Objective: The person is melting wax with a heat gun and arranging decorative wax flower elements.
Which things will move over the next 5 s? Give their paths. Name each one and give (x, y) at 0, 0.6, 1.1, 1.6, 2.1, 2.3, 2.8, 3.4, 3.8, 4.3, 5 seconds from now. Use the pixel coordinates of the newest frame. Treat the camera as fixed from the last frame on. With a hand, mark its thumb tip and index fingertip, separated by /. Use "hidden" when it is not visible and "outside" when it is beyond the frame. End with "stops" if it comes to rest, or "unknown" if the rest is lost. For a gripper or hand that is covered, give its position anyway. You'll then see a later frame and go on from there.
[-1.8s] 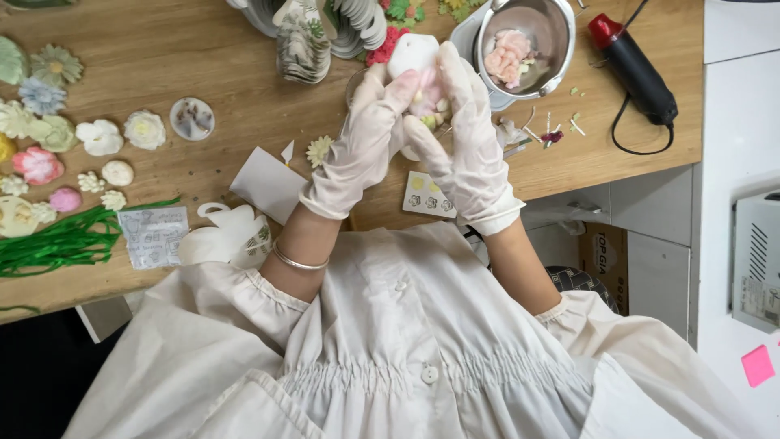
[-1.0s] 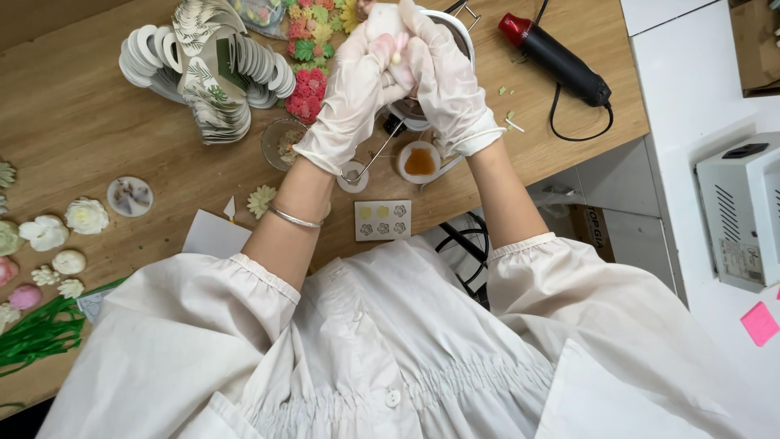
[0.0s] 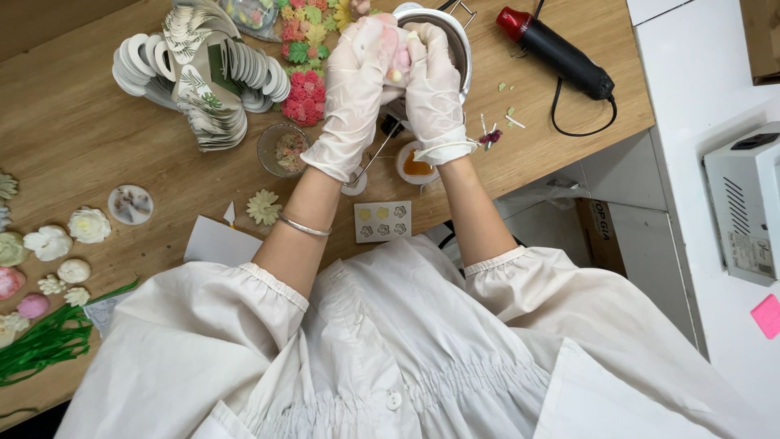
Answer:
white wax tablet: (392, 49) (379, 37) (379, 36) (377, 43) (386, 37) (356, 65) (25, 310) (134, 282) (158, 226) (167, 256) (168, 268)
yellow-handled spatula tool: (229, 216) (229, 216) (229, 216) (229, 216) (229, 216) (229, 216) (229, 216) (225, 202) (270, 194) (329, 184) (277, 197)
left hand: (383, 32)/(386, 20) (375, 28)/(369, 6) (372, 27)/(366, 4) (369, 32)/(368, 13) (371, 45)/(356, 12) (342, 80)/(323, 42) outside/(9, 305) (104, 287)/(113, 255) (119, 229)/(138, 191) (105, 261)/(125, 209) (110, 264)/(130, 225)
right hand: (414, 40)/(409, 28) (405, 50)/(404, 31) (395, 60)/(426, 5) (378, 51)/(409, 17) (402, 47)/(405, 23) (416, 58)/(412, 49) (239, 203)/(235, 197) (249, 197)/(239, 188) (258, 199)/(273, 194) (336, 204)/(347, 205) (301, 199)/(305, 199)

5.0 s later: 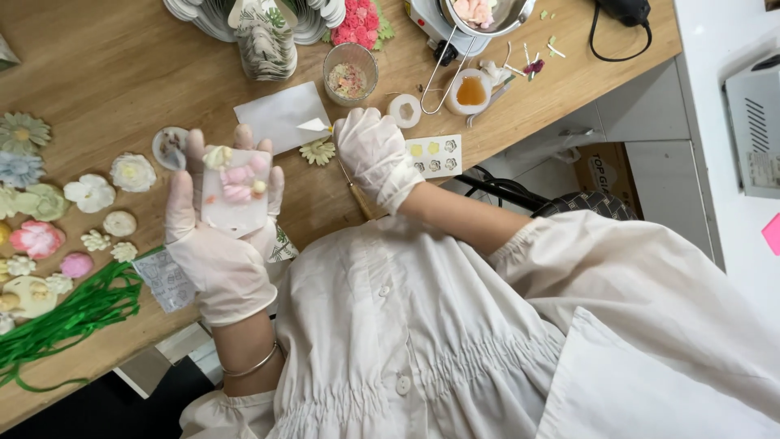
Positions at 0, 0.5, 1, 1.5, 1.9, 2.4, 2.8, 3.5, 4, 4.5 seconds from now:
white wax tablet: (235, 189) (414, 89) (480, 36) (488, 21) (494, 43) (508, 39) (498, 49) (504, 54) (505, 60) (504, 33)
yellow-handled spatula tool: (329, 128) (480, 90) (527, 42) (562, 56) (591, 44) (603, 54) (585, 58) (602, 53) (586, 57) (623, 38)
left hand: (176, 178)/(193, 137) (381, 45)/(400, 7) (500, 34)/outside (511, 32)/outside (500, 17)/outside outside (488, 15)/outside (507, 25)/outside (503, 32)/(509, 6) (500, 4)/outside
right hand: (352, 134)/(356, 133) (478, 107)/(467, 77) (525, 56)/(525, 20) (528, 44)/outside (560, 24)/outside (555, 37)/(556, 9) (544, 41)/(543, 1) (555, 41)/(549, 4) (535, 44)/(547, 9) (583, 16)/outside

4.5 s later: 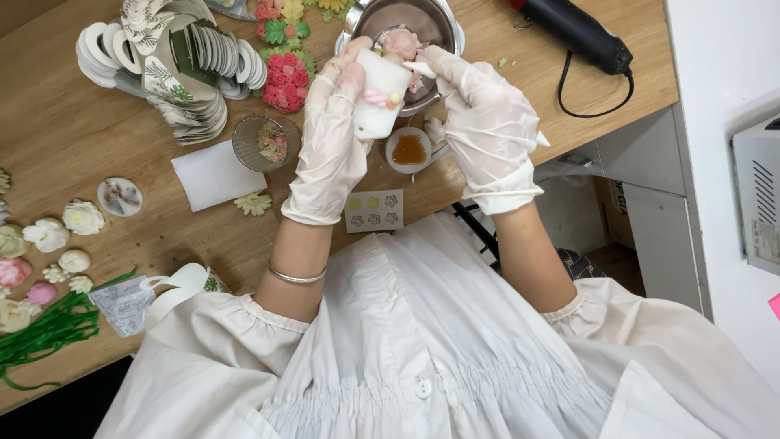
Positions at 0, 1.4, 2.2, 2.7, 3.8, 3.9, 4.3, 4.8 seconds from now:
white wax tablet: (379, 95) (354, 69) (359, 67) (362, 62) (369, 82) (378, 87) (381, 90) (359, 76)
yellow-handled spatula tool: (469, 101) (437, 116) (443, 108) (438, 93) (443, 115) (439, 96) (434, 91) (422, 128)
left hand: (363, 73)/(374, 48) (358, 68)/(312, 49) (371, 75)/(324, 48) (385, 73)/(338, 43) (348, 68)/(331, 35) (355, 71)/(339, 36) (363, 78)/(354, 43) (339, 63)/(332, 27)
right hand: (436, 79)/(427, 56) (388, 93)/(393, 49) (403, 91)/(395, 48) (391, 78)/(392, 35) (413, 95)/(394, 71) (413, 88)/(396, 65) (410, 87)/(396, 62) (408, 110)/(389, 81)

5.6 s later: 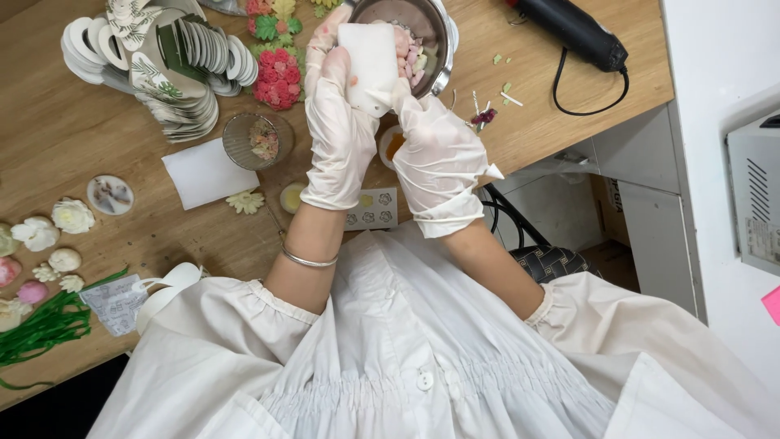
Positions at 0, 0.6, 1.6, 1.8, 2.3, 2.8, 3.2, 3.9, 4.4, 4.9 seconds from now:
white wax tablet: (369, 67) (393, 65) (327, 130) (334, 145) (339, 132) (244, 153) (221, 209) (270, 196) (353, 172) (559, 108)
yellow-handled spatula tool: (429, 132) (435, 112) (467, 85) (464, 89) (465, 102) (416, 123) (330, 231) (340, 218) (357, 214) (357, 214)
left hand: (340, 48)/(343, 11) (338, 38)/(378, 16) (315, 113)/(316, 89) (288, 118)/(320, 109) (255, 127)/(316, 103) (236, 182)/(212, 147) (188, 225)/(178, 204) (225, 233)/(230, 195) (314, 215)/(314, 169) (387, 144)/(390, 131)
right hand: (414, 120)/(397, 77) (414, 108)/(397, 79) (452, 69)/(471, 73) (455, 85)/(469, 91) (445, 112)/(459, 111) (387, 150)/(384, 107) (317, 256)/(289, 231) (320, 228)/(323, 203) (370, 195)/(366, 187) (580, 104)/(578, 101)

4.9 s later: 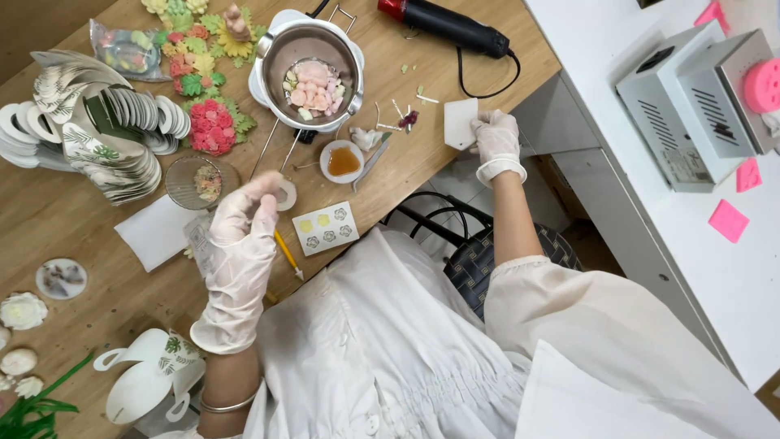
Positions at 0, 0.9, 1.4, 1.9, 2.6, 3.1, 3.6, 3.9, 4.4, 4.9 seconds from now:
unfolded leaf-print paper box: (152, 374) (152, 374) (152, 374) (152, 374) (152, 374) (152, 374) (152, 374) (152, 374) (175, 377) (2, 410)
left hand: (278, 198)/(282, 184) (319, 159)/(286, 142) (318, 157)/(289, 149) (265, 201)/(220, 187) (145, 339)/(143, 336) (59, 425)/(49, 392) outside outside outside/(80, 438) outside
right hand: (471, 118)/(470, 115) (443, 93)/(444, 89) (428, 73)/(434, 68) (430, 56)/(430, 51) (315, 286)/(319, 272) outside outside (151, 409)/(157, 406) (177, 359)/(168, 339) outside

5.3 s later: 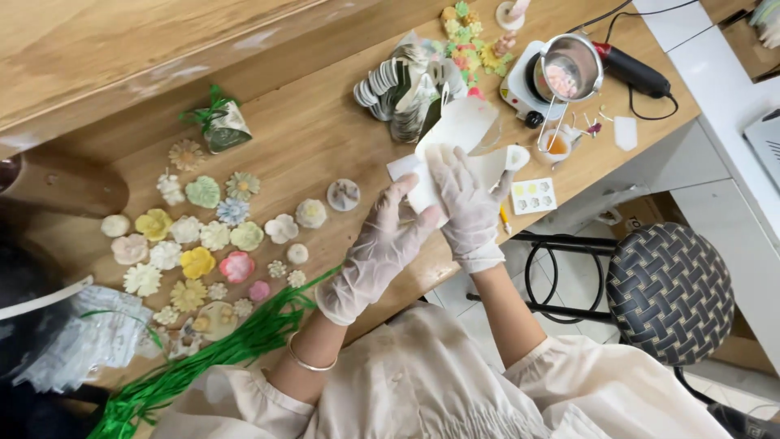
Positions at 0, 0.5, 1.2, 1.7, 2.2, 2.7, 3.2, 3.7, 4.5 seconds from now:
unfolded leaf-print paper box: (461, 146) outside (425, 67) (422, 77) (394, 90) hidden hidden hidden hidden
stack of flat paper boxes: (408, 85) (404, 37) (414, 97) (399, 118) (402, 100) (390, 57) (413, 71) (437, 65) (437, 65)
left hand: (430, 213)/(408, 175) (424, 64)/(403, 41) (406, 75)/(393, 73) (390, 88)/(376, 81) (418, 90)/(378, 67) (395, 91)/(379, 61) (404, 193)/(396, 178) (314, 243)/(303, 227) (279, 100)/(264, 82)
right hand: (431, 200)/(433, 155) outside (427, 86)/(405, 57) (433, 85)/(407, 64) (405, 57)/(403, 55) (401, 69)/(393, 58) (432, 56)/(432, 55) (450, 103)/(440, 100) (385, 252)/(390, 239)

